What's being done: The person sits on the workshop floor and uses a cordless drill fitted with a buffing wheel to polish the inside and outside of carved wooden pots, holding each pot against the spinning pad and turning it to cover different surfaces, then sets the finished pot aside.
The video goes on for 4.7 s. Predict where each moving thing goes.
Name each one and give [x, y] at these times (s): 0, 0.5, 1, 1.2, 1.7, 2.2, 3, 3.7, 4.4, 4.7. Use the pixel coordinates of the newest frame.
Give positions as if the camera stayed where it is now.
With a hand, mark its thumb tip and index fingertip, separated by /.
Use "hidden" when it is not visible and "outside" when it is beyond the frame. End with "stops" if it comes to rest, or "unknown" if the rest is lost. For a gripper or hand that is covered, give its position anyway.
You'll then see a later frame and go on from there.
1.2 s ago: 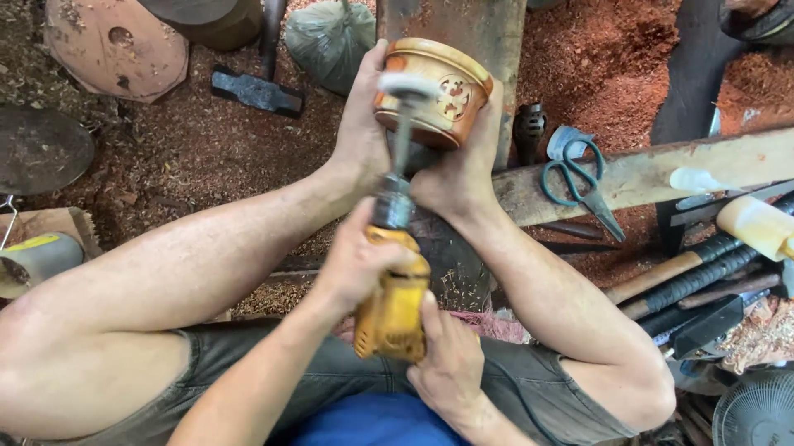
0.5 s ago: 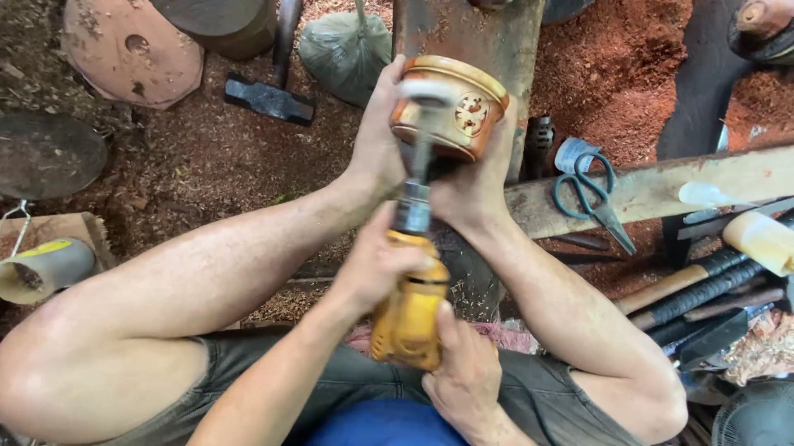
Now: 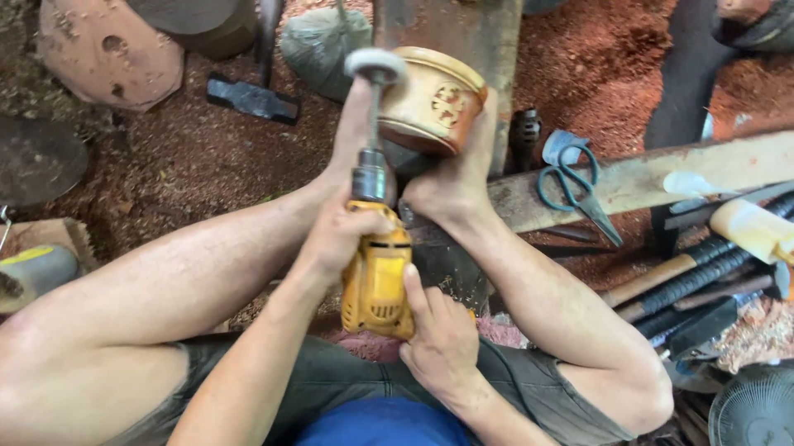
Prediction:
yellow drill with buffing wheel: [376, 248] [420, 259] [363, 239] [378, 240] [426, 259] [360, 229] [380, 253] [402, 280] [404, 295] [386, 294]
left hand: [387, 225]/[385, 193] [445, 244]/[442, 201] [373, 209]/[370, 190] [395, 210]/[388, 179] [454, 236]/[441, 202] [375, 197]/[369, 179] [400, 231]/[393, 199] [427, 260]/[415, 225] [428, 273]/[415, 241] [409, 275]/[398, 243]
right hand: [414, 330]/[415, 263] [413, 335]/[452, 293] [401, 322]/[399, 254] [406, 325]/[416, 260] [409, 331]/[462, 287] [401, 316]/[401, 243] [409, 336]/[422, 272] [419, 363]/[442, 307] [417, 377]/[441, 319] [413, 373]/[427, 314]

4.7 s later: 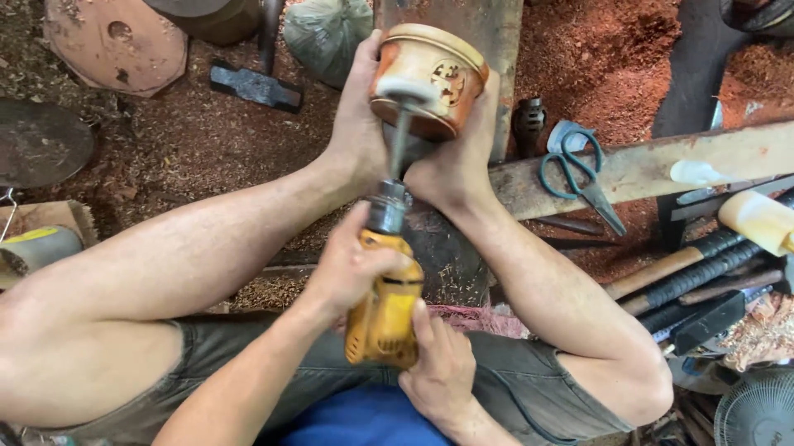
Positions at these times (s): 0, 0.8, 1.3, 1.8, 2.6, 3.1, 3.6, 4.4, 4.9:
yellow drill with buffing wheel: [385, 280] [364, 261] [439, 304] [445, 314] outside [431, 398] hidden hidden hidden
carved wooden pot: [428, 81] [428, 81] [428, 81] [428, 81] [428, 81] [349, 108] [400, 119] [436, 121] [319, 78]
left hand: [407, 259]/[396, 228] [373, 239]/[369, 209] [459, 292]/[451, 249] [479, 305]/[477, 297] [463, 227]/[454, 220] [363, 96]/[383, 93] [351, 98]/[381, 38] [387, 97]/[420, 66] [258, 82]/[274, 28]
right hand: [413, 361]/[426, 300] [409, 340]/[401, 279] [442, 372]/[476, 329] [452, 382]/[484, 326] outside [460, 391]/[437, 381] [430, 121]/[476, 130] [750, 303]/[752, 304] [753, 215]/[765, 225]

